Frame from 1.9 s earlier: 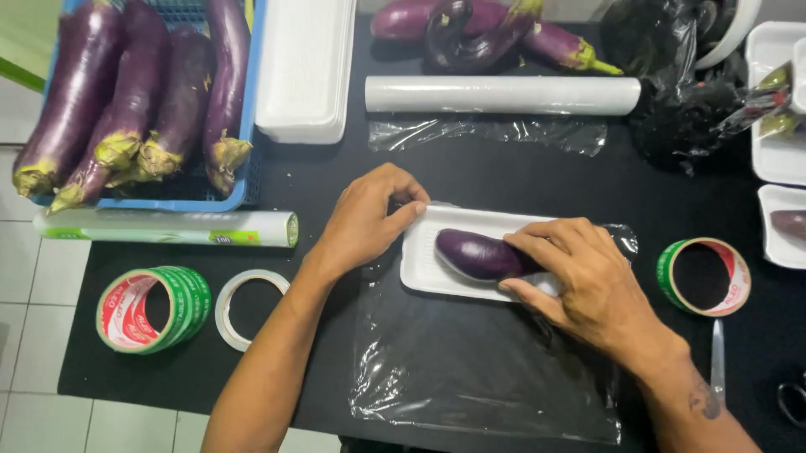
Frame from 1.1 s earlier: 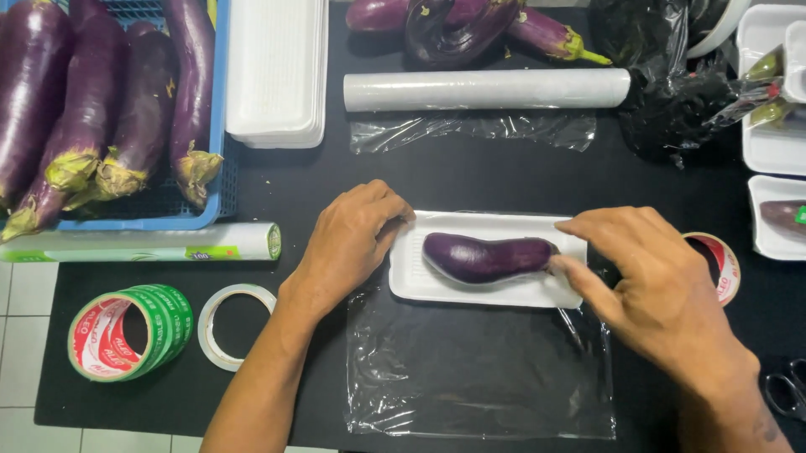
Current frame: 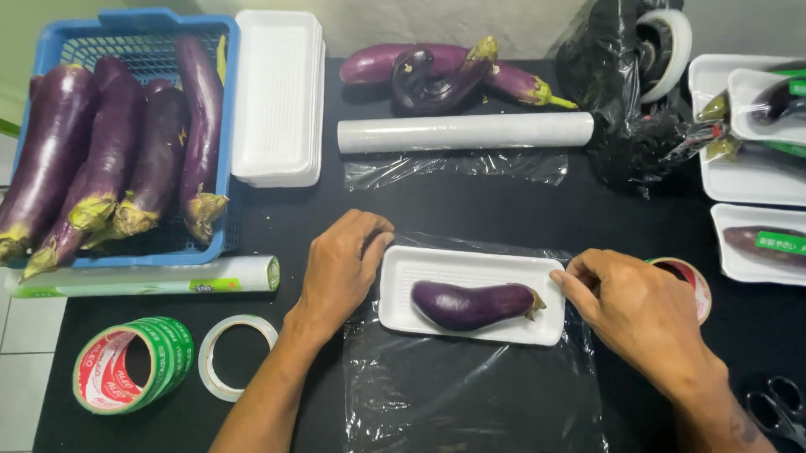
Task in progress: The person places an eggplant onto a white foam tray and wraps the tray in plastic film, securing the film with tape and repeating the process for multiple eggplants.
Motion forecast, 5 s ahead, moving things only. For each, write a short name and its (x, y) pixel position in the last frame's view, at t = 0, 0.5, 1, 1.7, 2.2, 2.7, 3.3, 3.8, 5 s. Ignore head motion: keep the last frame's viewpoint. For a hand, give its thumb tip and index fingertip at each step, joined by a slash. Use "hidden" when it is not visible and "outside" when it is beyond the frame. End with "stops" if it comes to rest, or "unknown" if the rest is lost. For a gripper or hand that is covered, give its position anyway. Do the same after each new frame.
left hand: (387, 236)/(389, 234) (396, 301)/(366, 315) (384, 263)/(368, 267) (414, 235)/(413, 228) (360, 261)/(386, 271) (356, 269)/(384, 268) (388, 303)/(359, 321) (385, 305)/(370, 313) (383, 295)/(370, 294)
right hand: (560, 277)/(580, 292) (554, 286)/(569, 284) (596, 259)/(596, 256) (549, 240)/(546, 233) (576, 259)/(561, 260) (589, 282)/(563, 274) (575, 297)/(584, 303) (558, 306)/(580, 312) (560, 297)/(579, 301)

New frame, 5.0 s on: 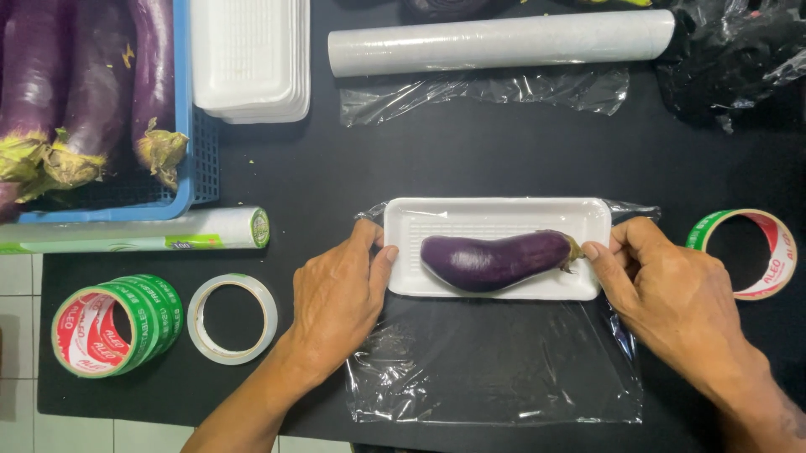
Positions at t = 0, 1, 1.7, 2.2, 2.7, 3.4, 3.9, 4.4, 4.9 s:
small purple eggplant: (496, 262) (496, 267) (487, 261) (493, 239) stops
clear plastic film sheet: (494, 321) (493, 322) (493, 322) (493, 322) (493, 322) (491, 322) (486, 322) (494, 319) (504, 237)
left hand: (388, 250)/(374, 248) (436, 253)/(445, 202) (447, 288)/(434, 216) (454, 294)/(438, 205) (458, 305)/(443, 207) (433, 410)/(442, 361) (383, 426)/(386, 410) (372, 413)/(379, 417) (348, 188)/(348, 202)
right hand: (595, 253)/(617, 258) (572, 236)/(546, 205) (521, 290)/(527, 245) (517, 270)/(526, 220) (511, 256)/(529, 206) (624, 400)/(618, 364) (612, 442)/(616, 419) (626, 423)/(630, 409) (668, 196)/(675, 201)

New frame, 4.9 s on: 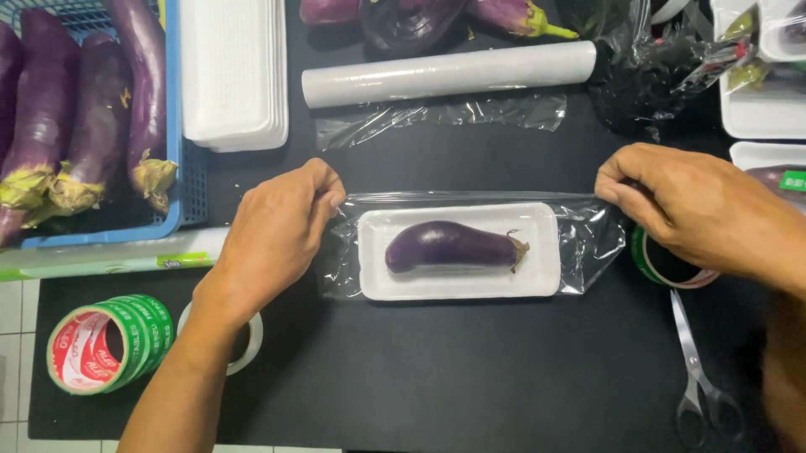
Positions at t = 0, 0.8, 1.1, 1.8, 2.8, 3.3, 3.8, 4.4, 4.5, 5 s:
white foam tray: (458, 252) (458, 252) (458, 252) (458, 252) (471, 256) stops
clear plastic film sheet: (467, 239) (462, 238) (464, 238) (462, 243) (480, 264) (479, 255) (485, 258) (486, 262) (484, 261) (479, 258)
left hand: (320, 199)/(321, 211) (520, 186)/(495, 194) (471, 203)/(452, 198) (413, 209)/(407, 216) (430, 293)/(408, 284) (429, 270)/(394, 272) (431, 277)/(403, 260) (433, 213)/(407, 215) (426, 191)/(397, 207) (482, 300)/(486, 287)
right hand: (604, 194)/(613, 198) (520, 228)/(513, 158) (508, 219)/(518, 222) (509, 205)/(505, 208) (545, 294)/(550, 290) (534, 295)/(543, 288) (533, 307)/(536, 300) (530, 303)/(534, 295) (531, 301)/(535, 295) (539, 307)/(539, 302)

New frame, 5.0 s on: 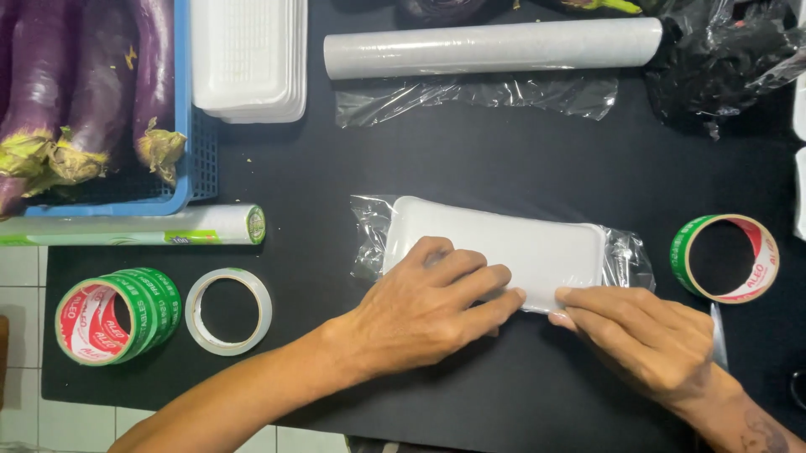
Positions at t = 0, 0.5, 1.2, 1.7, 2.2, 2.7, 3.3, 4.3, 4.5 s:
small purple eggplant: hidden hidden hidden hidden hidden hidden hidden (515, 299) (469, 303)
white foam tray: (495, 255) (497, 257) (497, 257) (499, 259) (497, 257) (498, 257) (495, 255) (541, 303) (489, 291)
clear plastic film sheet: (501, 255) (502, 257) (498, 256) (499, 257) (497, 256) (497, 256) (491, 255) (554, 278) (495, 279)
left hand: (505, 305)/(511, 293) (475, 292)/(456, 293) (493, 275)/(459, 264) (506, 262)/(483, 251) (513, 278)/(485, 287) (509, 261)/(509, 249) (538, 284)/(525, 252) (542, 299)/(600, 234) (445, 261)/(531, 289)
right hand: (565, 317)/(566, 311) (562, 319)/(566, 313) (558, 297)/(570, 295) (560, 294)/(572, 301) (564, 298)/(572, 296) (561, 291)/(572, 299) (554, 288)/(598, 284) outside (768, 81)/(712, 81)

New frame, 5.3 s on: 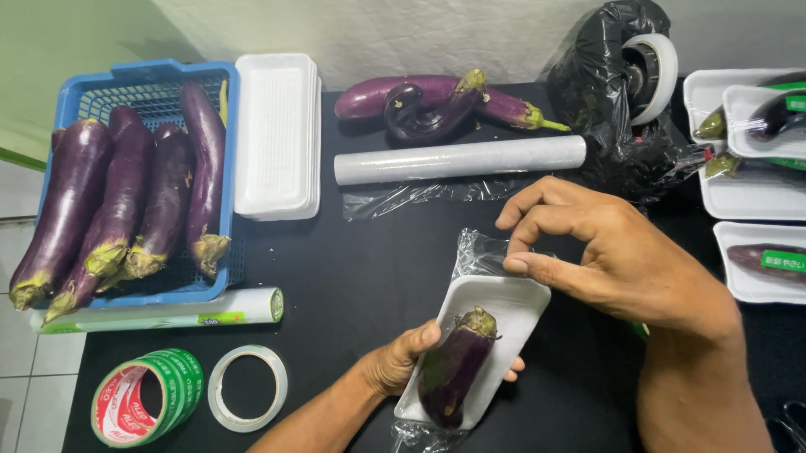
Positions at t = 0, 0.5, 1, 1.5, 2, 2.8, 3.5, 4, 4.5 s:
small purple eggplant: (458, 366) (457, 369) (460, 370) (467, 384) (477, 393) (448, 378) (462, 399) (457, 398) (455, 390)
white foam tray: (471, 351) (471, 354) (474, 355) (483, 371) (496, 382) (492, 360) (481, 389) (485, 389) (482, 381)
clear plastic film sheet: (472, 341) (472, 346) (474, 348) (483, 359) (496, 365) (495, 350) (481, 381) (480, 382) (477, 371)
left hand: (436, 330)/(513, 342) (434, 331)/(513, 347) (444, 343)/(496, 291) (476, 389)/(471, 275) (496, 433)/(488, 293) (484, 414)/(468, 309) (491, 398)/(485, 297) (484, 399)/(476, 293) (481, 394)/(469, 289)
right hand: (513, 265)/(513, 266) (495, 275)/(498, 273) (493, 265)/(500, 275) (492, 257)/(501, 261) (491, 258)/(501, 267) (434, 285)/(453, 297) (554, 178)/(555, 197) (502, 295)/(496, 306) (494, 249)/(492, 243)

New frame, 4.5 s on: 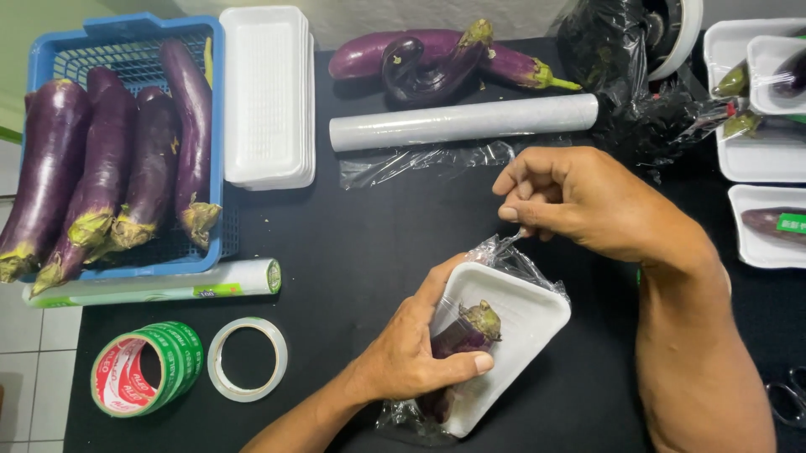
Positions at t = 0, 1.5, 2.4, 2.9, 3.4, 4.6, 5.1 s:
small purple eggplant: (458, 356) (439, 352) (434, 340) (441, 349) (443, 356) (440, 368) (444, 371)
white foam tray: (486, 347) (469, 339) (458, 326) (471, 336) (472, 343) (464, 351) (469, 354)
clear plastic film sheet: (481, 337) (466, 327) (454, 317) (465, 328) (466, 338) (459, 352) (465, 351)
left hand: (485, 360)/(473, 256) (461, 329)/(449, 246) (454, 310)/(433, 232) (469, 327)/(453, 244) (472, 334)/(452, 240) (469, 331)/(452, 246) (479, 349)/(460, 261)
right hand: (499, 214)/(498, 207) (514, 210)/(522, 224) (591, 269)/(558, 234) (544, 223)/(527, 204) (505, 250)/(481, 267) (461, 257)/(472, 252) (468, 245)/(483, 255)

